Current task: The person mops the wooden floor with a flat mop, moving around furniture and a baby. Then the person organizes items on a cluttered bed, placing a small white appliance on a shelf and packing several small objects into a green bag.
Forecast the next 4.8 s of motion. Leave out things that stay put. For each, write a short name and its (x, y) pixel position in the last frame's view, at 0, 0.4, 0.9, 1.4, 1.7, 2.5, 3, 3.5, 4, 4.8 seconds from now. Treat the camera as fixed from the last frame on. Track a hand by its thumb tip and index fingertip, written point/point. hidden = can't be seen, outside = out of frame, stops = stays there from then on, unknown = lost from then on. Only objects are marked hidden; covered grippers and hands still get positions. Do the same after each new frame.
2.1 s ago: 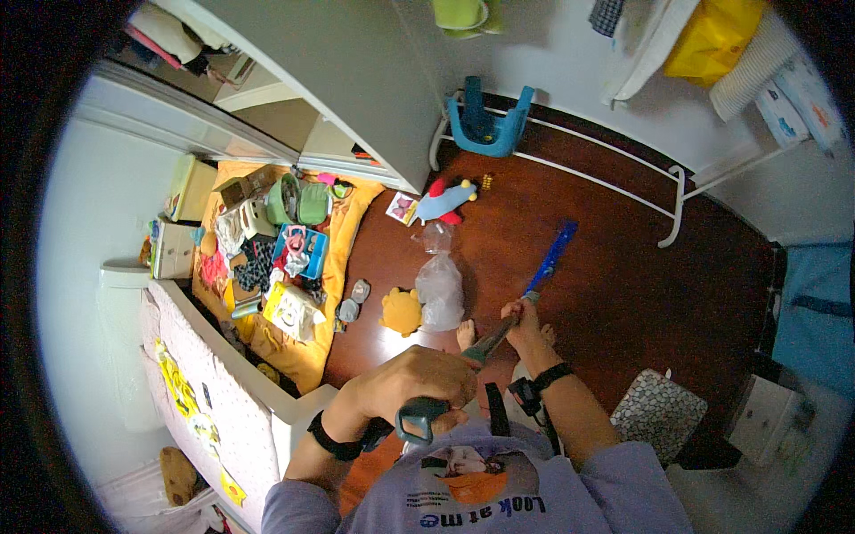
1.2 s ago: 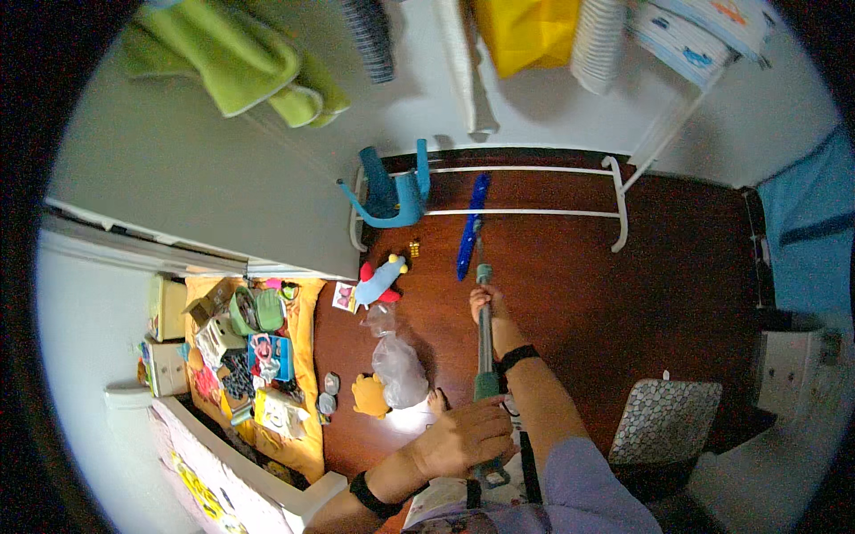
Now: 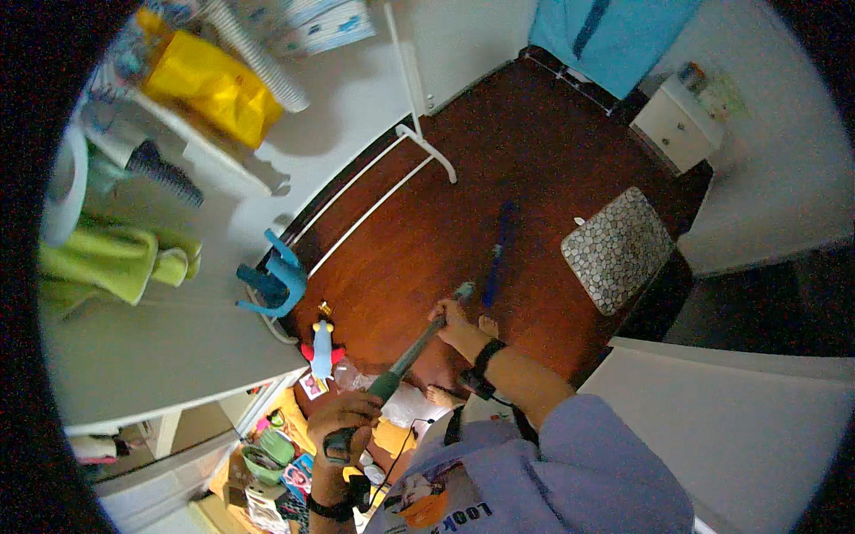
flat mop with blue head and green handle: (445, 315) (472, 244) (518, 282) (448, 206) (445, 153) (552, 125) (448, 74) (507, 68) (514, 78) (530, 50)
left hand: (374, 424)/(369, 425) (464, 305)/(459, 302) (443, 246)/(445, 249) (366, 171)/(365, 180) (435, 126)/(431, 126) (549, 96)/(549, 88) (477, 54)/(475, 43) (504, 42)/(508, 37) (513, 50)/(511, 50) (554, 43)/(554, 38)
right hand: (442, 300)/(444, 307) (446, 250)/(449, 256) (495, 294)/(491, 295) (452, 227)/(451, 233) (443, 179)/(442, 184) (544, 156)/(546, 161) (436, 109)/(441, 112) (495, 100)/(500, 103) (506, 110)/(515, 111) (511, 72)/(516, 74)

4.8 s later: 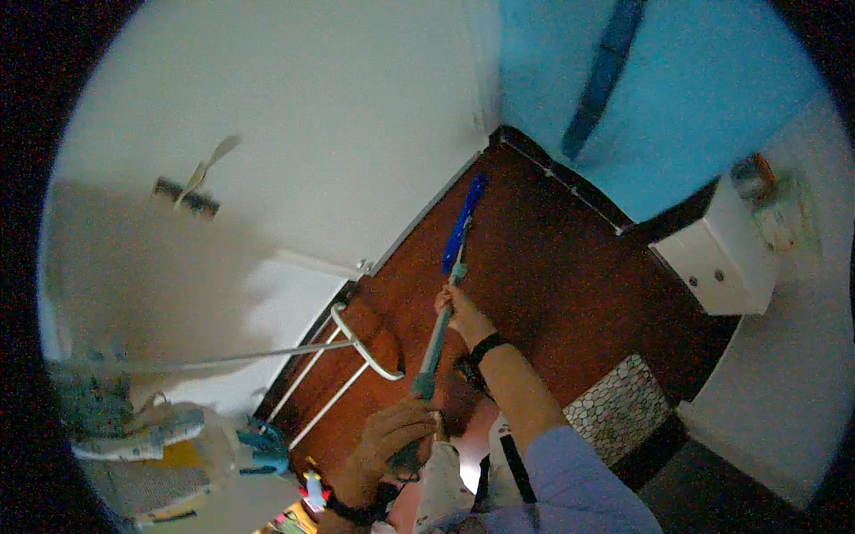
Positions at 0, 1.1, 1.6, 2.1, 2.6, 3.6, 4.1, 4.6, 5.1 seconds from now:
flat mop with blue head and green handle: (448, 300) (468, 387) (538, 386) (656, 430) (655, 405) (602, 415) (626, 384) (616, 428) (617, 439)
left hand: (428, 441)/(430, 430) (360, 515)/(371, 505) (435, 515)/(463, 503) (616, 510)/(642, 501) (634, 474)/(644, 468) (655, 338)/(646, 340) (686, 288)/(666, 292) (693, 330)/(682, 339) (708, 400)/(701, 406)
right hand: (446, 282)/(450, 291) (449, 355)/(448, 359) (513, 352)/(515, 357) (637, 398)/(634, 397) (631, 377)/(626, 382) (557, 406)/(552, 400) (585, 373)/(584, 367) (563, 420)/(561, 427) (570, 419)/(572, 423)

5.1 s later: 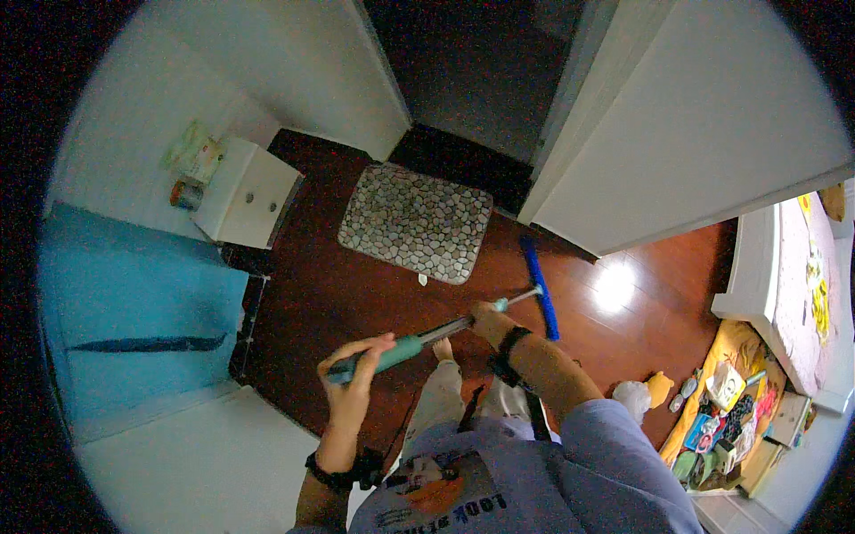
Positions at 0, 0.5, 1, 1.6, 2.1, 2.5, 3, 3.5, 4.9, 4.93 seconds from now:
flat mop with blue head and green handle: (468, 322) (444, 282) (453, 294) (633, 327) (666, 267) (625, 228) (636, 242) (672, 289) hidden hidden
left hand: (374, 347)/(384, 346) (333, 386)/(329, 371) (369, 333)/(365, 313) (671, 216)/(641, 212) (677, 175)/(660, 184) (656, 158)/(639, 142) (654, 150)/(635, 114) (697, 299)/(706, 279) (774, 374)/(779, 370) (775, 373)/(779, 369)
right hand: (471, 325)/(475, 317) (440, 261)/(456, 260) (437, 255)/(420, 262) (589, 354)/(582, 356) (613, 386)/(609, 386) (620, 397)/(618, 389) (611, 408)/(607, 401) (636, 440)/(633, 436) (690, 445)/(691, 444) (689, 446)/(690, 445)

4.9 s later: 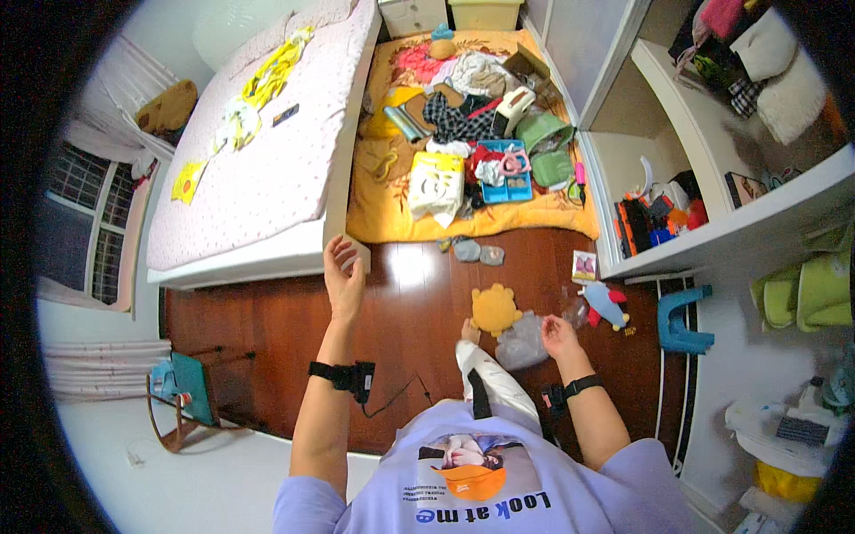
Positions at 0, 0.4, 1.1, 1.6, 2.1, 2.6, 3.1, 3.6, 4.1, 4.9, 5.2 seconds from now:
green fabric bag: (546, 148) (546, 148) (546, 148) (546, 148) (546, 148) (546, 148) (547, 148) (561, 133) (556, 150) (552, 151) (547, 158)
left hand: (358, 259)/(342, 237) (345, 187)/(333, 169) (407, 99)/(408, 88) (453, 91)/(448, 82) (490, 132)/(491, 125) (528, 150)/(529, 135) (538, 150)/(538, 133) (539, 139)/(535, 141) (537, 172)/(531, 176) (534, 151)/(527, 153) (518, 115)/(512, 100)
right hand: (553, 314)/(552, 318) (557, 266)/(554, 266) (605, 224)/(602, 221) (615, 162)/(613, 162) (601, 185)/(600, 186) (574, 173)/(576, 173) (565, 153)/(566, 154) (580, 124)/(582, 130) (565, 143)/(563, 132) (570, 168)/(558, 157) (560, 172)/(545, 164)

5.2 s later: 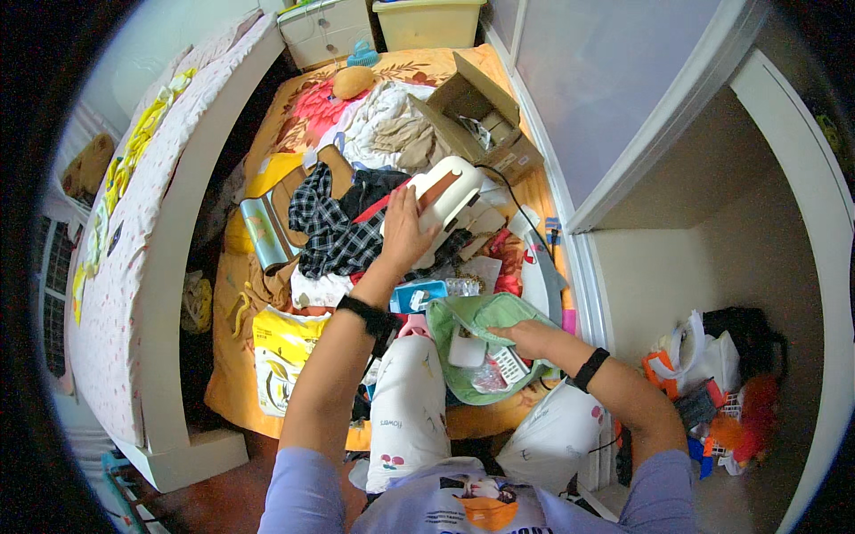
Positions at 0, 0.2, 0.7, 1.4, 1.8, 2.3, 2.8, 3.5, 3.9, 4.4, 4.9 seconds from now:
green fabric bag: (489, 346) (497, 352) (512, 371) stops
small white heater with black cord: (436, 204) (435, 206) (443, 214) (404, 189) (340, 208) (400, 257) (467, 299) (464, 251) (421, 203) (344, 242) (372, 306)
left hand: (431, 226)/(416, 191) (435, 220)/(424, 199) (433, 195)/(418, 192) (325, 109)/(305, 103) (282, 167)/(268, 166) (383, 223)/(370, 205) (475, 248)/(483, 193) (457, 178)/(454, 162) (339, 71)/(355, 53) (156, 150)/(227, 51) (341, 253)/(370, 186)
right hand: (519, 349)/(491, 326) (527, 365)/(498, 339) (546, 313)/(544, 289) (608, 265)/(603, 286) (711, 155)/(713, 143) (731, 4)/(712, 2) (454, 154)/(413, 130) (478, 400)/(442, 355) (521, 351)/(525, 343) (601, 260)/(621, 262) (621, 226)/(631, 221)

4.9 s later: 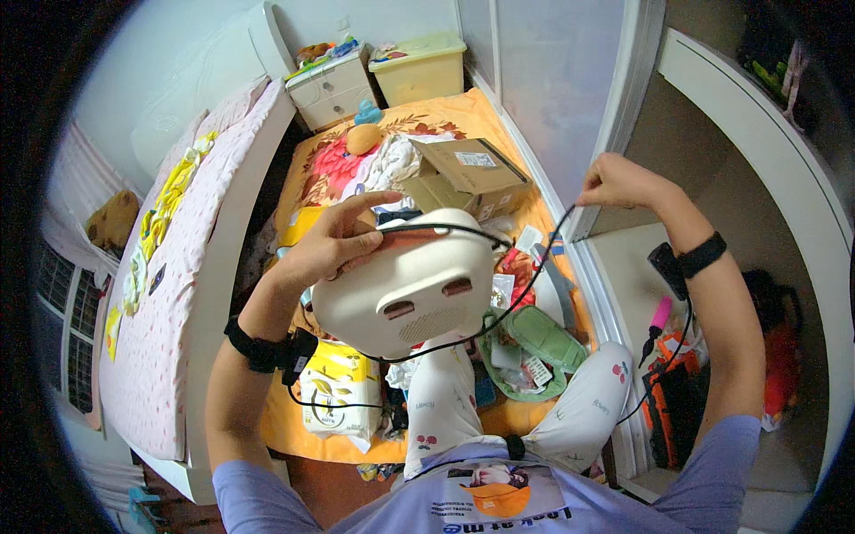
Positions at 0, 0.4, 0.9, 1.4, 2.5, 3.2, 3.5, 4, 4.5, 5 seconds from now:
small white heater with black cord: (405, 286) (429, 296) (478, 287) (524, 294) hidden hidden hidden hidden hidden hidden
left hand: (383, 238)/(397, 199) (421, 257)/(438, 208) (468, 216)/(472, 179) (507, 226)/(519, 155) (743, 103)/outside unknown
right hand: (585, 207)/(595, 203) (532, 177)/(536, 169) (470, 232)/(468, 223) (527, 250)/(520, 216) unknown

